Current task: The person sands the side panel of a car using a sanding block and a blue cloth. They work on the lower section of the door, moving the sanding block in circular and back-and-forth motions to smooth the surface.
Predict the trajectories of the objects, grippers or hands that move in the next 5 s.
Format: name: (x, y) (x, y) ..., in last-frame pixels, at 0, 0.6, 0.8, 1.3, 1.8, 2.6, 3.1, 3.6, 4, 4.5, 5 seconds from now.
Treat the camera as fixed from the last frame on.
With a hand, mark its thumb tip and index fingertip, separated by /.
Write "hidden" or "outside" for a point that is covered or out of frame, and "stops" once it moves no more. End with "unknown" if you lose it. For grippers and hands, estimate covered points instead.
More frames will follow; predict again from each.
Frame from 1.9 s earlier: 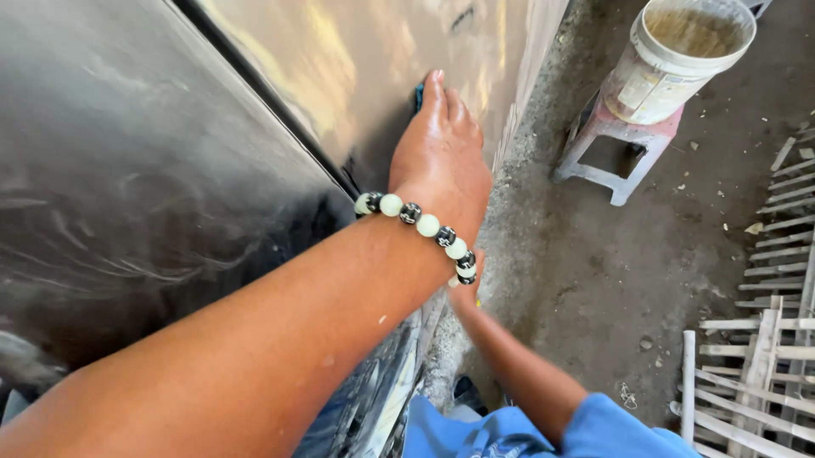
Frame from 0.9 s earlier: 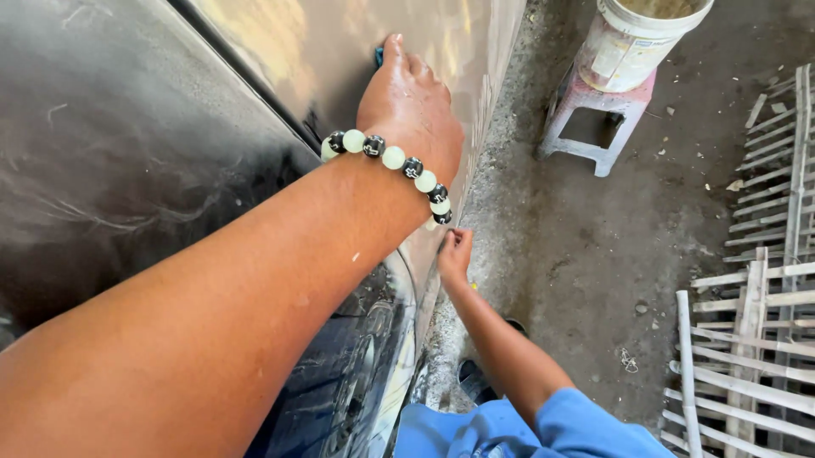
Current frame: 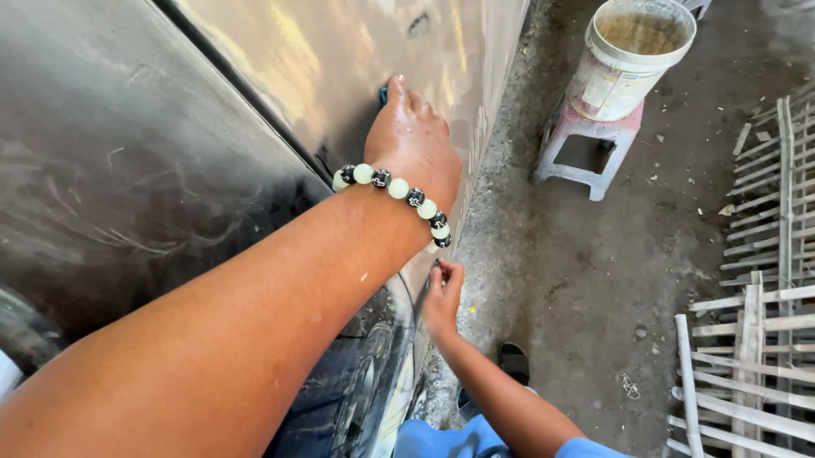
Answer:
blue cloth: (383, 95) (386, 109) (381, 106) (379, 101) (395, 102) (405, 64) (405, 68) (406, 72) (406, 76) (392, 111) (390, 106)
small dark sanding block: (442, 268) (463, 216) (461, 208) (456, 188) (471, 175) (462, 137) (446, 167) (472, 100) (472, 78) (479, 69) (484, 85)
left hand: (424, 185)/(431, 148) (425, 194)/(431, 157) (425, 198)/(427, 160) (429, 190)/(429, 148) (431, 171)/(430, 146) (438, 125)/(429, 115) (440, 121)/(432, 110) (445, 123)/(435, 113) (447, 133)/(441, 115) (445, 137)/(434, 123) (450, 132)/(441, 120)
right hand: (440, 260)/(442, 257) (459, 218)/(461, 214) (435, 248)/(436, 237) (449, 198)/(454, 192) (469, 178)/(473, 171) (462, 152)/(462, 146) (447, 179)/(448, 167) (474, 106)/(476, 97) (471, 92)/(473, 81) (476, 78)/(480, 68) (452, 142)/(457, 118)

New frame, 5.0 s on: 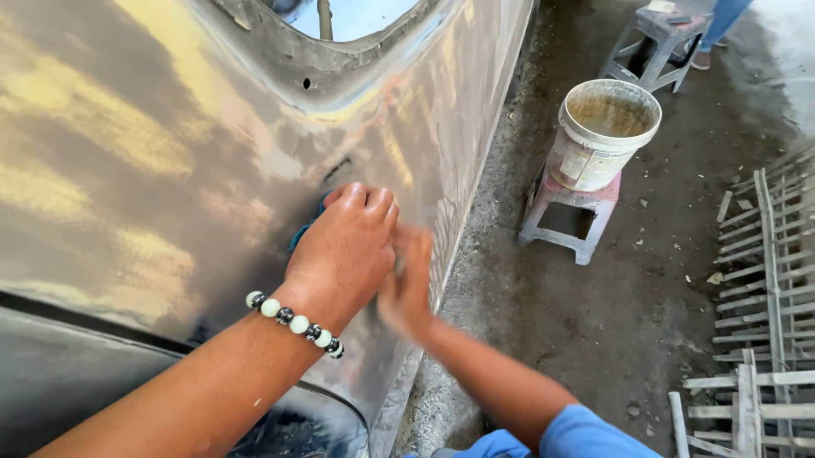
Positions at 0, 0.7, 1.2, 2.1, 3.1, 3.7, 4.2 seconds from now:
blue cloth: (304, 232) (321, 242) hidden hidden (340, 214) (350, 207) (409, 222)
small dark sanding block: (430, 182) (444, 192) (419, 233) (429, 248) (442, 256) (434, 292) (449, 260)
left hand: (369, 258)/(363, 240) (377, 264)/(368, 243) (371, 255)/(364, 236) (372, 262)/(364, 241) (378, 263)/(370, 241) (380, 264)/(373, 242) (388, 250)/(382, 233)
right hand: (386, 252)/(389, 230) (437, 207)/(440, 198) (418, 248)/(421, 237) (426, 258)/(428, 250) (438, 261)/(442, 256) (431, 294)/(435, 288) (444, 267)/(448, 263)

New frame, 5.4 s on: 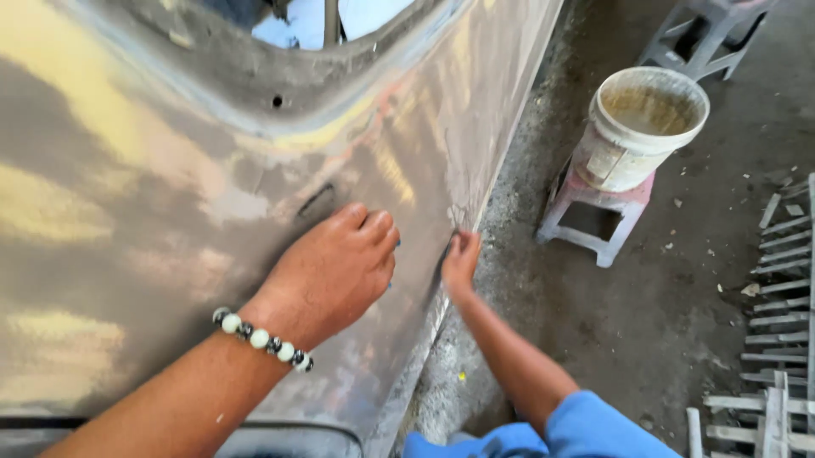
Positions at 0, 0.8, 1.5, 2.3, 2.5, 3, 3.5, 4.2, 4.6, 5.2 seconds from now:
blue cloth: (397, 242) hidden hidden (381, 198) (375, 201) (376, 216) hidden hidden hidden hidden
small dark sanding block: (456, 238) (444, 240) (438, 223) (451, 204) (412, 256) (436, 204) (429, 210) (438, 182) (436, 184) (417, 197)
left hand: (368, 275)/(364, 259) (370, 258)/(363, 238) (385, 133)/(371, 133) (356, 196)/(352, 175) (352, 203)/(355, 169) (350, 205)/(350, 179) (350, 207)/(347, 182) (352, 208)/(350, 184) (350, 207)/(350, 182) (357, 206)/(352, 183)
right hand: (456, 238)/(459, 232) (439, 246)/(444, 237) (432, 231)/(437, 222) (439, 213)/(442, 206) (417, 256)/(418, 247) (434, 213)/(435, 204) (425, 216)/(429, 208) (428, 196)/(432, 187) (433, 189)/(438, 181) (413, 209)/(418, 196)

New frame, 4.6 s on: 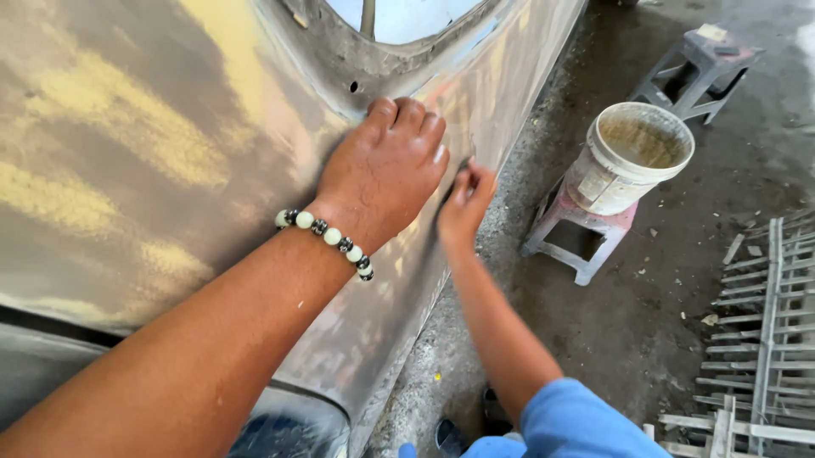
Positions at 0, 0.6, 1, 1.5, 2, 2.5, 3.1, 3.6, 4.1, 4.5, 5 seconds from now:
blue cloth: hidden hidden hidden hidden hidden (389, 115) (381, 107) hidden hidden hidden (406, 112)
small dark sanding block: (467, 169) (451, 178) (457, 165) (436, 193) (450, 150) (466, 102) (465, 82) (463, 64) (450, 110) (441, 149) (430, 193)
left hand: (416, 165)/(417, 143) (423, 165)/(420, 144) (418, 163)/(418, 144) (414, 161)/(416, 144) (415, 169)/(417, 152) (416, 159)/(421, 144) (422, 156)/(425, 136) (416, 150)/(421, 134) (422, 150)/(428, 130) (419, 151)/(422, 132) (418, 148)/(421, 128)
right hand: (465, 174)/(470, 167) (447, 189)/(452, 178) (449, 180)/(454, 170) (430, 209)/(435, 194) (427, 191)/(429, 180) (457, 118)/(463, 106) (431, 144)/(443, 118) (464, 75)/(469, 61) (449, 123)/(451, 110) (435, 166)/(438, 150) (429, 210)/(431, 195)

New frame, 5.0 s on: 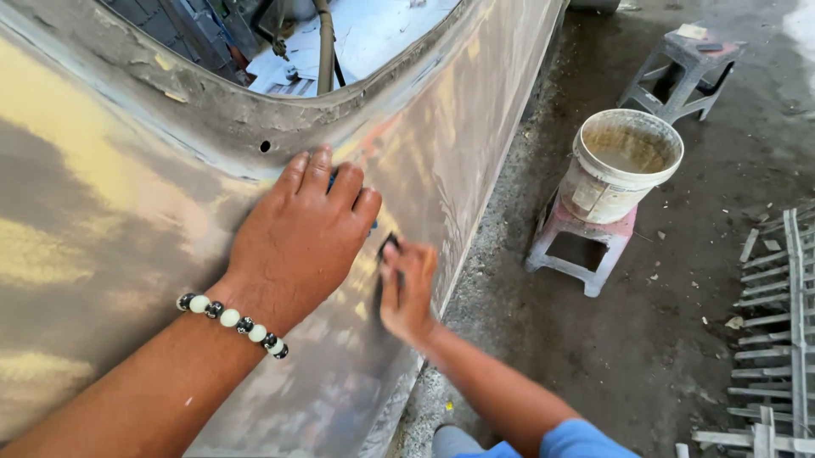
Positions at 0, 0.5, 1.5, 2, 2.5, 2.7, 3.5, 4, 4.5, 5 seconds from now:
small dark sanding block: (388, 246) (426, 202) (424, 233) (400, 262) (430, 202) (404, 253) (410, 248) (400, 265) (433, 223) (438, 219)
left hand: (351, 216)/(354, 193) (353, 221)/(356, 198) (359, 218)/(359, 195) (357, 219)/(358, 198) (359, 221)/(360, 196) (355, 222)/(358, 196) (361, 228)/(367, 199) (362, 235)/(366, 206) (370, 243)/(372, 217) (378, 243)/(377, 215)
right hand: (390, 264)/(390, 249) (425, 215)/(425, 205) (419, 248)/(420, 244) (400, 277)/(400, 265) (428, 212)/(430, 206) (401, 271)/(402, 262) (406, 263)/(410, 253) (397, 280)/(400, 268) (430, 230)/(432, 222) (433, 227)/(436, 218)

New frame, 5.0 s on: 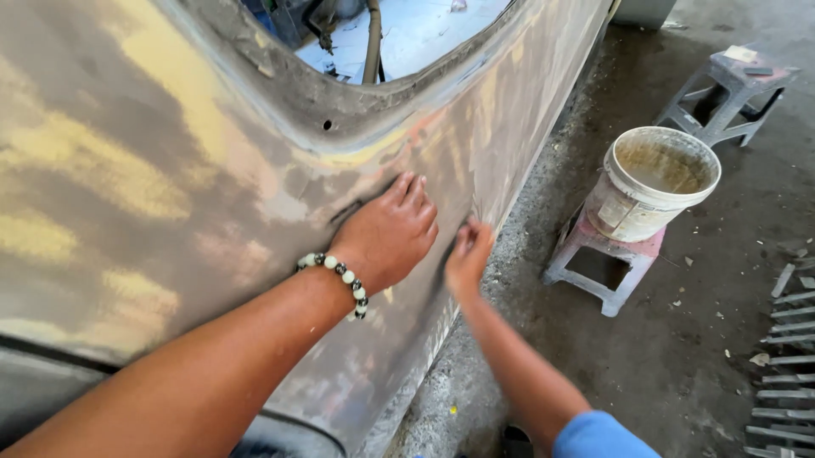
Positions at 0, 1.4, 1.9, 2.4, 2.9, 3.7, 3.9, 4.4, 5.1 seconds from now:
small dark sanding block: (467, 225) (453, 267) (464, 246) (457, 254) (439, 284) (438, 296) (478, 247) (469, 268) (475, 262)
left hand: (417, 238)/(417, 212) (416, 251)/(420, 231) (416, 257)/(418, 236) (415, 252)/(416, 232) (415, 251)/(417, 232) (413, 252)/(417, 232) (418, 252)/(422, 232) stops
right hand: (462, 232)/(465, 224) (451, 273)/(457, 267) (455, 249)/(459, 242) (454, 260)/(457, 254) (441, 284)/(445, 278) (441, 298)/(444, 289) (468, 250)/(472, 246) (467, 270)/(472, 264) (470, 261)/(475, 255)

